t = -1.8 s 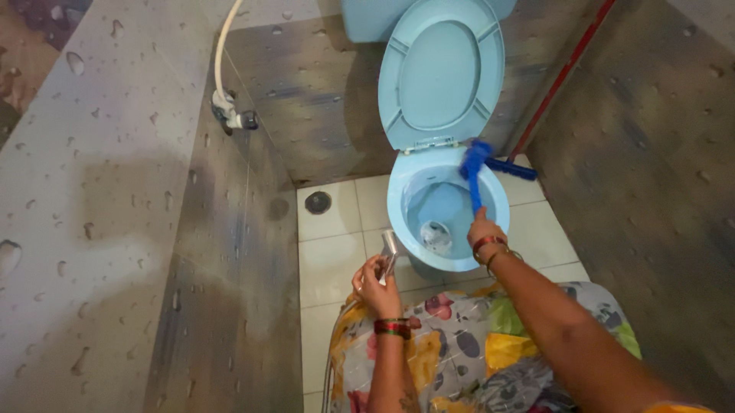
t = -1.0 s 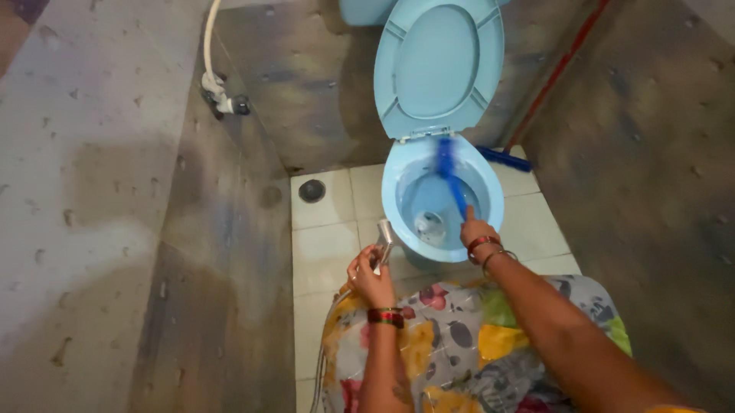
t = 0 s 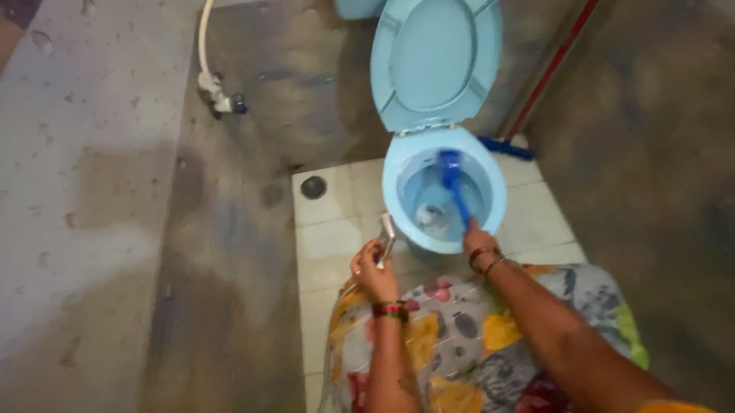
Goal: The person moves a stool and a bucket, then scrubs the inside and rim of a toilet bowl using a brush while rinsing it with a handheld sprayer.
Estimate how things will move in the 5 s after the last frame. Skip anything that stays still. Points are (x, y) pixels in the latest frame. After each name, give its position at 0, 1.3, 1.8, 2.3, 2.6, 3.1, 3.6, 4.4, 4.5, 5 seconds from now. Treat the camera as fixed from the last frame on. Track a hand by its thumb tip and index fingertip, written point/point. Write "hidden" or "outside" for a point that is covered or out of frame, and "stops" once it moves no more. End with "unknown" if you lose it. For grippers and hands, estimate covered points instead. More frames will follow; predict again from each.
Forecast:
blue toilet brush: (456, 190) (432, 196) (443, 194) (437, 219) (425, 202) (425, 196) (476, 231) (403, 188) (403, 177) (403, 190)
chrome handheld sprayer: (387, 239) (386, 243) (387, 249) (382, 241) (384, 245) (386, 246) (377, 252) (373, 251) (375, 255) (370, 259)
left hand: (388, 259)/(376, 244) (384, 258)/(372, 245) (383, 260)/(372, 250) (383, 263)/(372, 248) (383, 262)/(371, 249) (384, 269)/(371, 250) (378, 267)/(367, 256) (376, 267)/(362, 257) (375, 267)/(363, 257) (371, 274)/(359, 263)
right hand: (461, 238)/(466, 223) (455, 235)/(459, 221) (453, 235)/(457, 221) (473, 261)/(471, 241) (450, 238)/(449, 219) (459, 231)/(456, 213) (523, 264)/(512, 245) (452, 215)/(434, 200) (445, 209)/(430, 192) (453, 230)/(435, 206)

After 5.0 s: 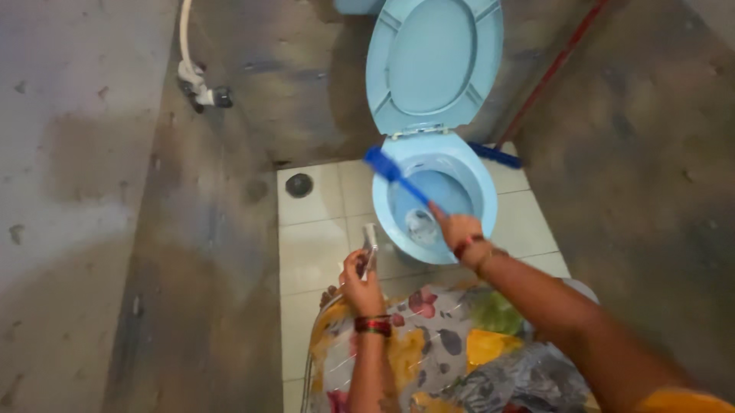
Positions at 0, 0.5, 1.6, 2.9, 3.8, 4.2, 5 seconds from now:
blue toilet brush: (403, 182) (465, 165) (377, 167) (416, 153) (413, 157) (400, 192) (407, 223)
chrome handheld sprayer: (370, 249) (363, 251) (353, 239) (358, 241) (359, 239) (367, 231) (367, 231)
left hand: (370, 264)/(359, 252) (365, 262)/(354, 256) (356, 250)/(344, 240) (360, 249)/(348, 243) (363, 246)/(351, 240) (368, 242)/(356, 233) (367, 243)/(357, 233)
right hand: (452, 225)/(435, 200) (501, 192)/(488, 178) (414, 194)/(398, 178) (442, 189)/(437, 168) (455, 192)/(432, 175) (466, 224)/(440, 203) (471, 247)/(441, 225)

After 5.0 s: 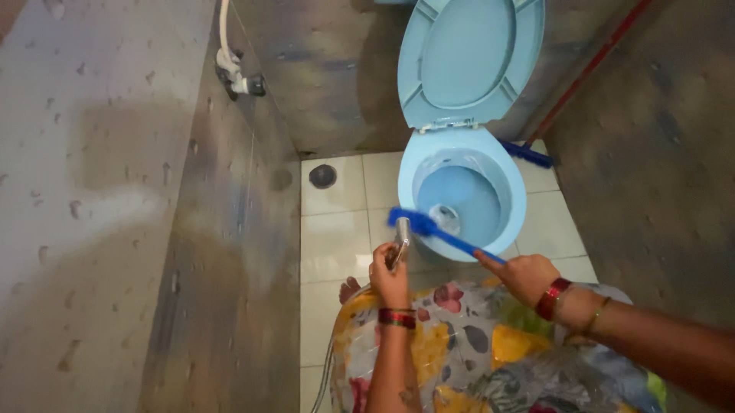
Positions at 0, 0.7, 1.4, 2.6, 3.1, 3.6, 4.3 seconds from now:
blue toilet brush: (443, 236) (438, 197) (555, 213) (426, 220) (466, 253) (440, 188) (489, 245)
chrome handheld sprayer: (402, 242) (392, 250) (393, 249) (395, 249) (399, 250) (398, 250) (402, 258)
right hand: (510, 269)/(478, 242) (500, 241)/(481, 219) (594, 242)/(586, 226) (485, 259)/(467, 235) (543, 293)/(512, 265) (476, 226)/(465, 203) (542, 282)/(527, 254)

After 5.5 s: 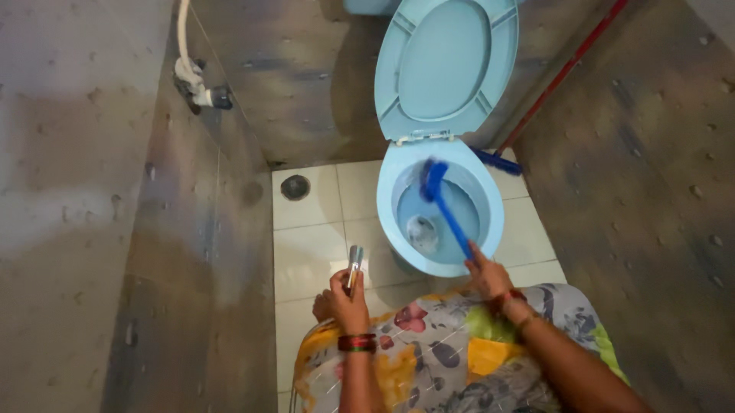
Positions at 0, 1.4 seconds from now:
blue toilet brush: (443, 208) (408, 221)
right hand: (466, 263)/(470, 241) (429, 246)/(426, 243)

